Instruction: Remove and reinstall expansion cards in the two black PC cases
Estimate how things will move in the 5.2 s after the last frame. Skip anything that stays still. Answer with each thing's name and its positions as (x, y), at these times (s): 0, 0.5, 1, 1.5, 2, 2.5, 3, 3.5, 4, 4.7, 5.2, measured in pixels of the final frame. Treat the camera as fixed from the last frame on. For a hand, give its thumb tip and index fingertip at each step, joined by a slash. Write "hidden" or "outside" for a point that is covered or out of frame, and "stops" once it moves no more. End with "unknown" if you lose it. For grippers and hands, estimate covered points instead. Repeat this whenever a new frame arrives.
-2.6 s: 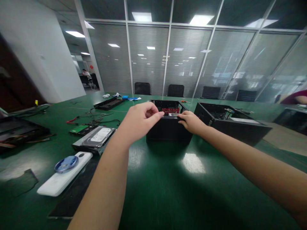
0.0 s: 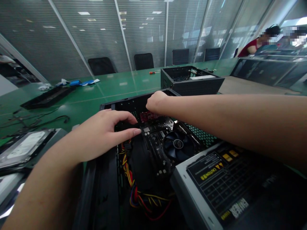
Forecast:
red expansion card: (153, 116) (151, 118) (149, 119) (147, 121) (147, 123) (146, 120) (147, 120) (147, 120) (148, 115) stops

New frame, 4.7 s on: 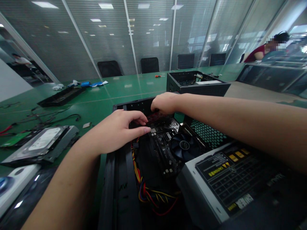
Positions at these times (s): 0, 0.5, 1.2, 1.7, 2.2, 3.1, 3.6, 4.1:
right hand: (160, 113)/(154, 113) (162, 113)/(155, 112) (163, 112)/(156, 112) (163, 114)/(157, 112) (166, 113)/(160, 112) (167, 114)/(162, 112) stops

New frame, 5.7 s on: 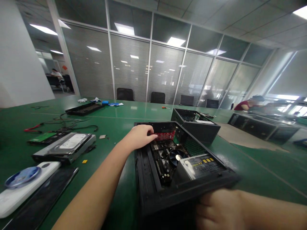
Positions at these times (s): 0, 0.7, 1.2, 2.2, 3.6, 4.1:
black PC case with dark fan: (177, 169) (152, 124) (150, 119) stops
black PC case with teal fan: (196, 126) (196, 126) (189, 127) (196, 134) (212, 198) (207, 196)
dark blue expansion card: hidden hidden hidden hidden (184, 147) (178, 146)
left hand: (157, 137)/(154, 137) (144, 130)/(138, 130) (149, 135)/(143, 134) (150, 143)/(149, 139) (176, 161)/(162, 157) (176, 158)/(165, 158)

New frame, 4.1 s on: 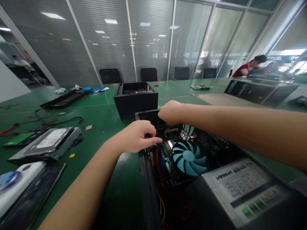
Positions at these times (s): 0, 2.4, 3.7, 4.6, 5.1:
dark blue expansion card: (168, 127) hidden (164, 128) (168, 133) (168, 135)

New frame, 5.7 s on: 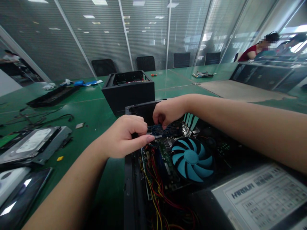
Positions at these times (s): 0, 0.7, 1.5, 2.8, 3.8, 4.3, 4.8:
left hand: (154, 137)/(136, 144) (153, 137)/(136, 144) (153, 137)/(137, 144) (154, 138)/(136, 144) (154, 138)/(136, 144) (155, 139)/(136, 145) (154, 138)/(152, 138)
right hand: (165, 130)/(157, 126) (168, 130)/(155, 126) (170, 133)/(155, 127) (167, 132)/(157, 131) (167, 137)/(165, 130) (167, 138)/(163, 135) (160, 134)/(158, 133)

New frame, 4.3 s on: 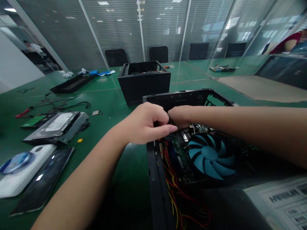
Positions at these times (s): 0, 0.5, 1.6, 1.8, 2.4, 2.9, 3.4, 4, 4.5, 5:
black PC case with teal fan: (217, 168) (217, 168) (217, 168) (217, 168) (217, 168) (217, 168) (217, 168) (217, 168) (221, 170) (230, 164)
dark blue expansion card: (180, 125) (183, 126) (180, 118) (180, 115) (180, 116) (181, 117) (181, 116) (191, 109) stops
left hand: (176, 129)/(155, 133) (174, 128)/(170, 128) (172, 125)/(168, 122) (172, 125)/(168, 122) (174, 125)/(170, 121) (173, 126)/(169, 123) (174, 126)/(169, 123) (174, 126)/(171, 125) (173, 124)/(170, 125) (163, 105)/(163, 100)
right hand: (180, 132)/(176, 128) (174, 126)/(172, 126) (178, 124)/(171, 115) (177, 119)/(170, 115) unknown

